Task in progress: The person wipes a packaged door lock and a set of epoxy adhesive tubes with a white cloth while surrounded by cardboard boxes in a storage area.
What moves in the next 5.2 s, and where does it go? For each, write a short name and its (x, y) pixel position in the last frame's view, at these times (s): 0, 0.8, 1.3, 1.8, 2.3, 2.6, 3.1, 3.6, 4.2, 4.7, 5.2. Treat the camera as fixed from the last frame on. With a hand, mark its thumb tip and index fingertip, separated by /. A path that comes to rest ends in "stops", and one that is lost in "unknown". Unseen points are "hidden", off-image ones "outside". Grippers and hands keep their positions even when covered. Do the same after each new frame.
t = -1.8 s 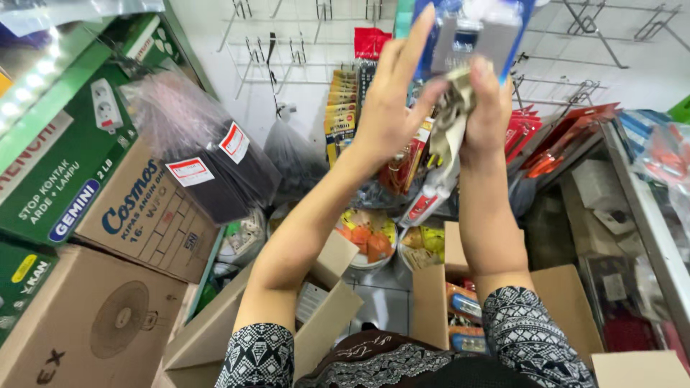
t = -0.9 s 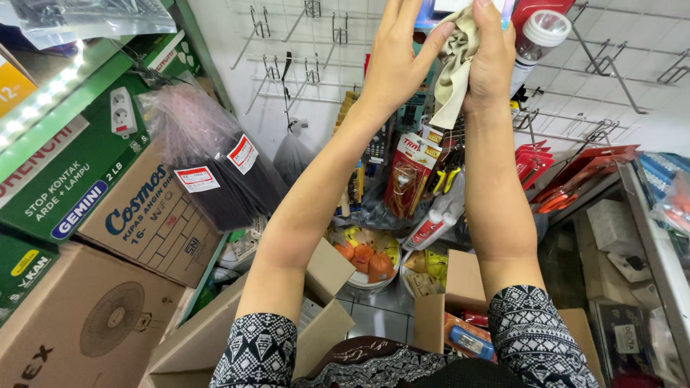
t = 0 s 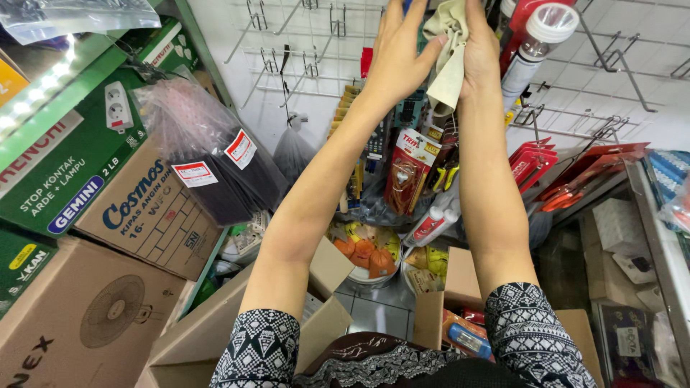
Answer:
off-white wiping cloth: (447, 54) (429, 125) (341, 295) outside outside outside (299, 385) outside (304, 381) (305, 380) (312, 382)
padlock in blue blister pack: (446, 11) (431, 21) hidden hidden hidden hidden hidden hidden hidden hidden hidden
padlock in blue blister pack: (310, 306) (310, 306) (310, 306) (310, 306) (310, 306) (310, 306) (310, 306) (315, 363) (323, 363) (326, 368) (310, 367)
left hand: (441, 39)/outside (418, 119)/(401, 65) (343, 313)/(335, 287) outside outside outside/(307, 372) (332, 380)/(314, 355) (317, 387)/(306, 354) outside/(315, 354) outside/(316, 355) (306, 359)/(321, 362)
right hand: outside/(456, 3) (456, 91)/(455, 68) (342, 309)/(340, 280) outside outside outside (301, 383)/(305, 384) (306, 386)/(309, 384) (305, 376)/(310, 375) (306, 376)/(311, 377) (316, 372)/(320, 374)

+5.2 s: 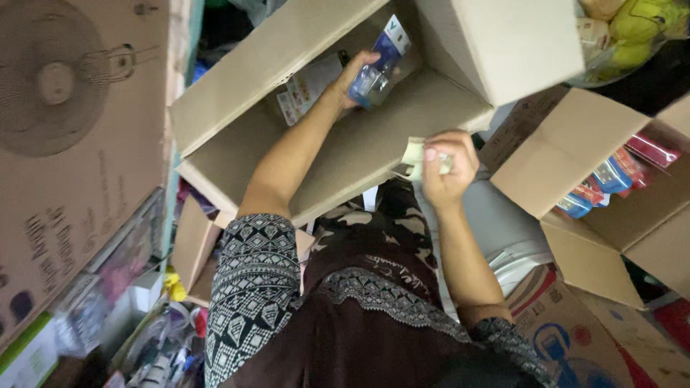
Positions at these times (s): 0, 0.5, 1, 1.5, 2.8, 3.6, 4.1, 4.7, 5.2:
off-white wiping cloth: (417, 158) (431, 263) (426, 332) outside outside outside (475, 349) (484, 369) (464, 352)
padlock in blue blister pack: (378, 65) (390, 313) outside outside outside outside outside outside outside
left hand: (378, 54)/(395, 59) (328, 222)/(436, 197) (350, 323)/(489, 297) (402, 268)/(488, 275) (451, 328)/(503, 301) (446, 324)/(478, 287) (442, 317)/(483, 280) (465, 339)/(497, 299) (466, 350)/(488, 309)
right hand: (429, 146)/(432, 147) (437, 240)/(442, 219) (459, 329)/(489, 304) outside outside outside (515, 348)/(519, 345) (518, 377)/(531, 354) (489, 348)/(490, 332)

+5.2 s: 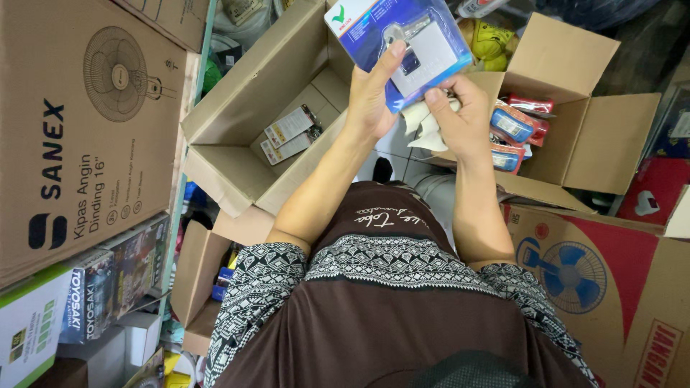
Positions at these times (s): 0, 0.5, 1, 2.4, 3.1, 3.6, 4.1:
off-white wiping cloth: (424, 126) (425, 127) (424, 125) (423, 130) (486, 112) (481, 113) (485, 120)
padlock in blue blister pack: (400, 45) (409, 48) (410, 44) (409, 39) (411, 62) (419, 71) (422, 81)
left hand: (396, 48)/(402, 29) (399, 44)/(410, 28) (397, 40)/(411, 24) (405, 51)/(411, 28) (410, 91)/(414, 60) (415, 99)/(420, 73) (418, 103)/(423, 80)
right hand: (429, 91)/(429, 91) (435, 98)/(436, 94) (429, 100)/(431, 91) (425, 100)/(421, 90) (482, 84)/(482, 77) (476, 75)/(472, 66) (472, 90)/(467, 76)

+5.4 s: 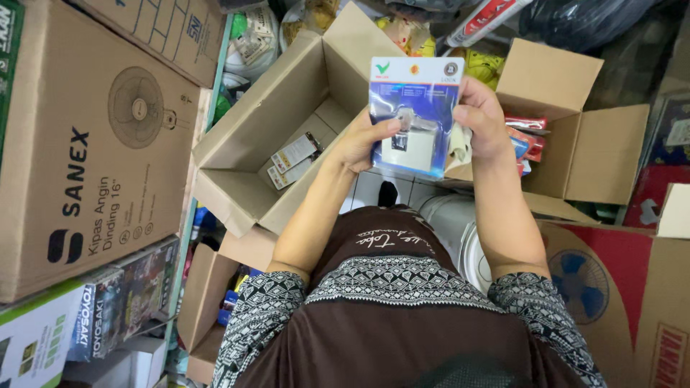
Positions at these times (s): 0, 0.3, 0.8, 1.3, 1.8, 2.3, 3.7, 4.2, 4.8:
off-white wiping cloth: (459, 144) (463, 149) (466, 137) (461, 136) (457, 149) (464, 157) (505, 47) (502, 37) (420, 84)
padlock in blue blister pack: (413, 116) (417, 121) (412, 107) (407, 106) (408, 111) (422, 122) (407, 109) (408, 113) (396, 103)
left hand: (396, 125)/(406, 101) (398, 126)/(413, 101) (402, 120)/(410, 103) (400, 118)/(406, 104) (397, 119)/(406, 106) (402, 123)/(412, 98) (404, 126)/(406, 110) (409, 130)/(409, 111) (402, 123)/(402, 109)
right hand: (460, 111)/(442, 96) (463, 112)/(437, 91) (456, 107)/(463, 104) (449, 107)/(457, 100) (447, 130)/(442, 98) (453, 144)/(437, 97) (510, 48)/(512, 25) (501, 37)/(500, 24) (438, 84)/(430, 76)

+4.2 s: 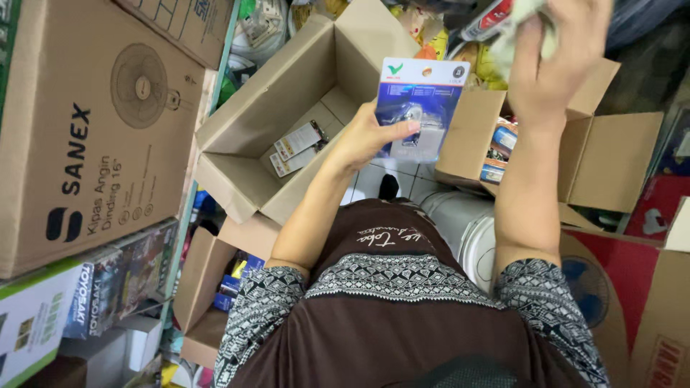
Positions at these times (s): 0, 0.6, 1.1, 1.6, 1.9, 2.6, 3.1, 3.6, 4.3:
off-white wiping cloth: (520, 32) (432, 79) (435, 108) (454, 55) (399, 68) (475, 85) (417, 141) (450, 113) (402, 53)
padlock in blue blister pack: (417, 109) (405, 98) (406, 96) (415, 102) (400, 103) (403, 80) (411, 67) (372, 67) (392, 89)
left hand: (418, 126)/(418, 106) (411, 118)/(411, 104) (410, 114)/(409, 97) (415, 125)/(411, 95) (415, 122)/(412, 99) (398, 102)/(401, 82) (408, 85)/(383, 35) (345, 73)/(399, 41) (348, 83)/(410, 69)
right hand: (518, 33)/(518, 18) (449, 79)/(441, 71) (439, 98)/(433, 88) (462, 20)/(462, 10) (423, 64)/(414, 58) (509, 59)/(495, 58) (425, 116)/(438, 98) (449, 105)/(472, 83) (417, 81)/(411, 49)

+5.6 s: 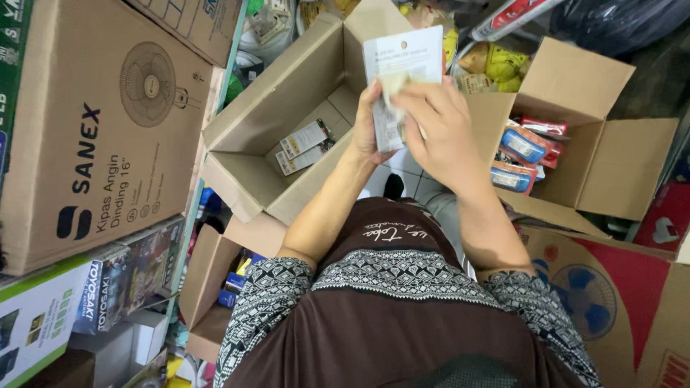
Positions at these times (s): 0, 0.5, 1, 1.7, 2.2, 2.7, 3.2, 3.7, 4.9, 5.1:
off-white wiping cloth: (395, 92) (402, 78) (450, 122) (458, 164) (431, 152) (434, 159) (425, 159) (430, 171) (442, 169) (524, 118)
padlock in blue blister pack: (403, 84) (400, 84) (402, 78) (400, 76) (412, 81) (412, 85) (417, 84) (421, 83) (446, 68) (437, 63)
left hand: (373, 82)/(416, 72) (364, 72)/(415, 66) (363, 56)/(428, 51) (363, 58)/(425, 54) (377, 65)/(436, 63) (392, 84)/(439, 66) (405, 95)/(447, 54) (403, 88)/(408, 32) (413, 51)/(430, 45) (407, 50)/(421, 41)
right hand: (411, 121)/(399, 101) (418, 116)/(405, 92) (464, 128)/(466, 115) (464, 134)/(477, 128) (436, 132)/(439, 124) (437, 131)/(444, 128) (441, 128)/(462, 93) (446, 128)/(446, 111) (454, 121)/(432, 126) (575, 119)/(554, 93)

